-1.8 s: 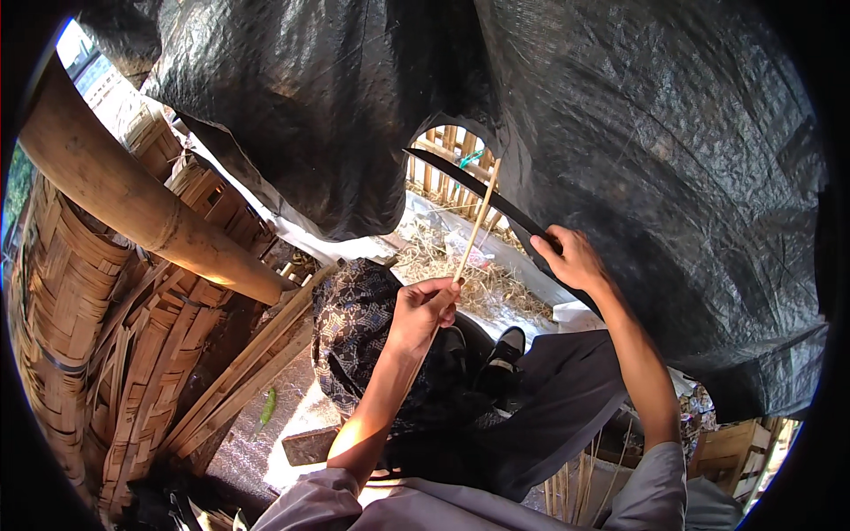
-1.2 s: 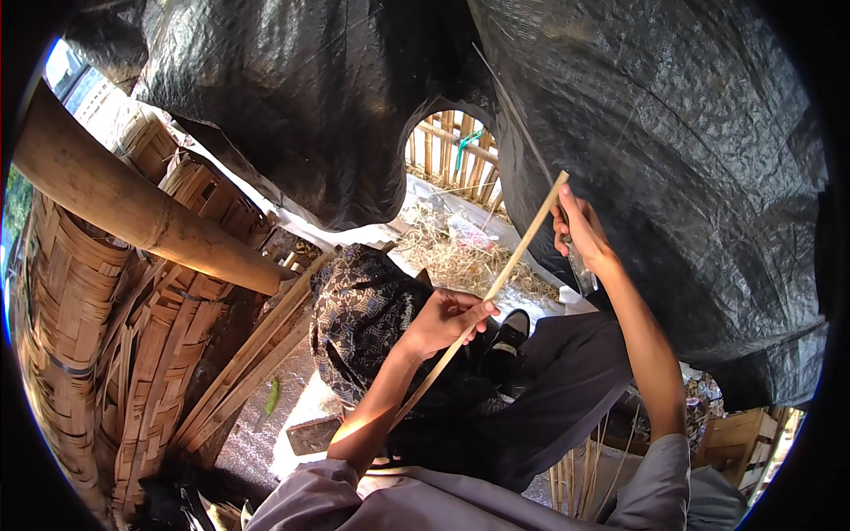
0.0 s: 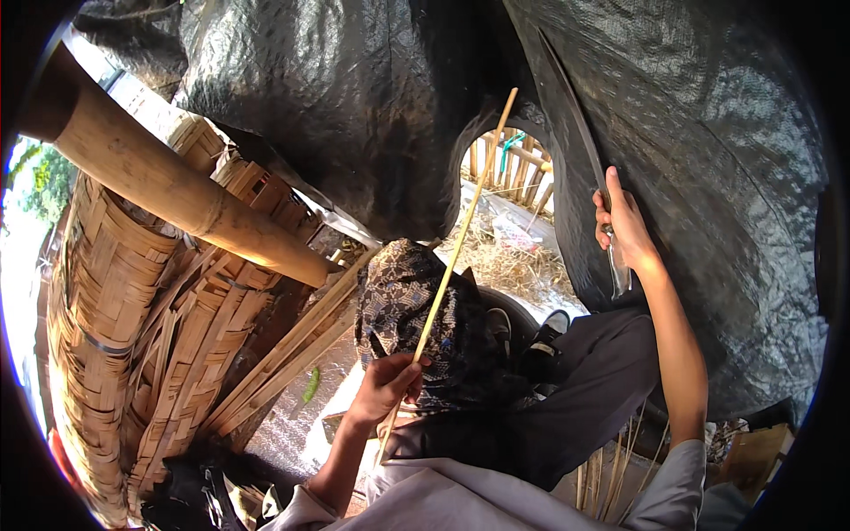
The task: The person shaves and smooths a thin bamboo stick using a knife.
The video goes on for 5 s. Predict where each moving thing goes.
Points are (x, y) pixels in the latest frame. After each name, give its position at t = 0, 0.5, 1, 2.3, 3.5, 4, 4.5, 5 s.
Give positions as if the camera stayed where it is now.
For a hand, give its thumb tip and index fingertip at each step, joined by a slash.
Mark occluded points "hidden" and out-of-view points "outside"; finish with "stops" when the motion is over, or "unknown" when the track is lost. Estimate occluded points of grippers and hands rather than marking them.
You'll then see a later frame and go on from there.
thin bamboo stick: (445, 281) (454, 267) (458, 247) (441, 268) (449, 272) (430, 302) (433, 324) (422, 324)
long knife with metal handle: (594, 159) (446, 291) (429, 325) (440, 305) (464, 255) (484, 297) (431, 324) (407, 323)
left hand: (419, 365)/(429, 366) (422, 331)/(430, 355) (426, 308)/(439, 333) (423, 318)/(432, 319) (430, 324)/(443, 331) (417, 342)/(419, 338) (420, 348)/(422, 347) (415, 341)/(421, 346)
right hand: (610, 168)/(603, 210) (476, 316)/(497, 311) (458, 343)/(487, 323) (461, 324)/(490, 309) (492, 278)/(511, 288) (487, 317)/(518, 297) (441, 339)/(471, 337) (425, 338)/(451, 344)

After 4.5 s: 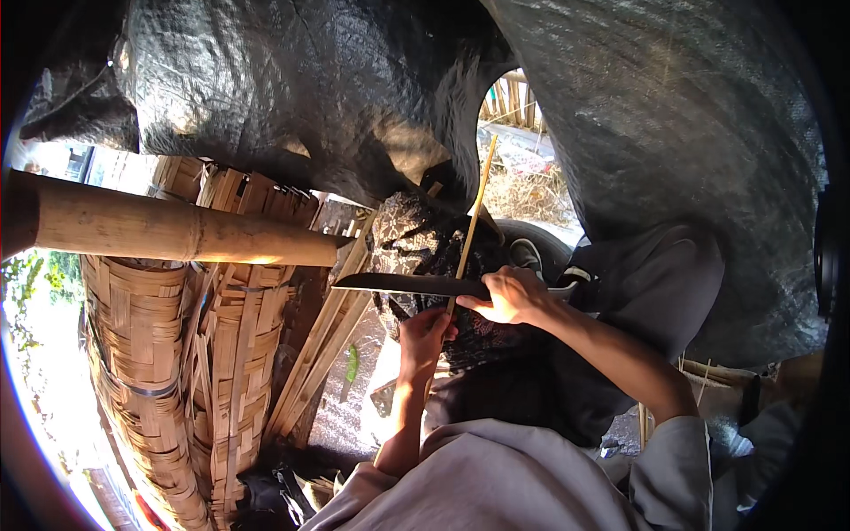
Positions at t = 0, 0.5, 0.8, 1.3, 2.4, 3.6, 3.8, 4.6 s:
thin bamboo stick: (456, 285) (443, 288) (439, 283) (433, 289) (434, 288) (435, 291) (436, 295) (431, 282)
long knife with metal handle: (452, 287) (427, 290) (420, 292) (416, 299) (421, 293) (426, 290) (435, 293) (465, 220)
left hand: (446, 314)/(449, 311) (439, 308)/(447, 311) (435, 310)/(441, 315) (430, 318)/(433, 321) (435, 318)/(438, 325) (432, 324)/(432, 323) (434, 325)/(436, 326) (425, 336)/(428, 335)
right hand: (464, 302)/(498, 292) (447, 303)/(480, 302) (439, 302)/(476, 304) (434, 311)/(466, 309) (449, 314)/(475, 299) (446, 312)/(477, 297) (457, 301)/(478, 289) (476, 238)/(505, 260)

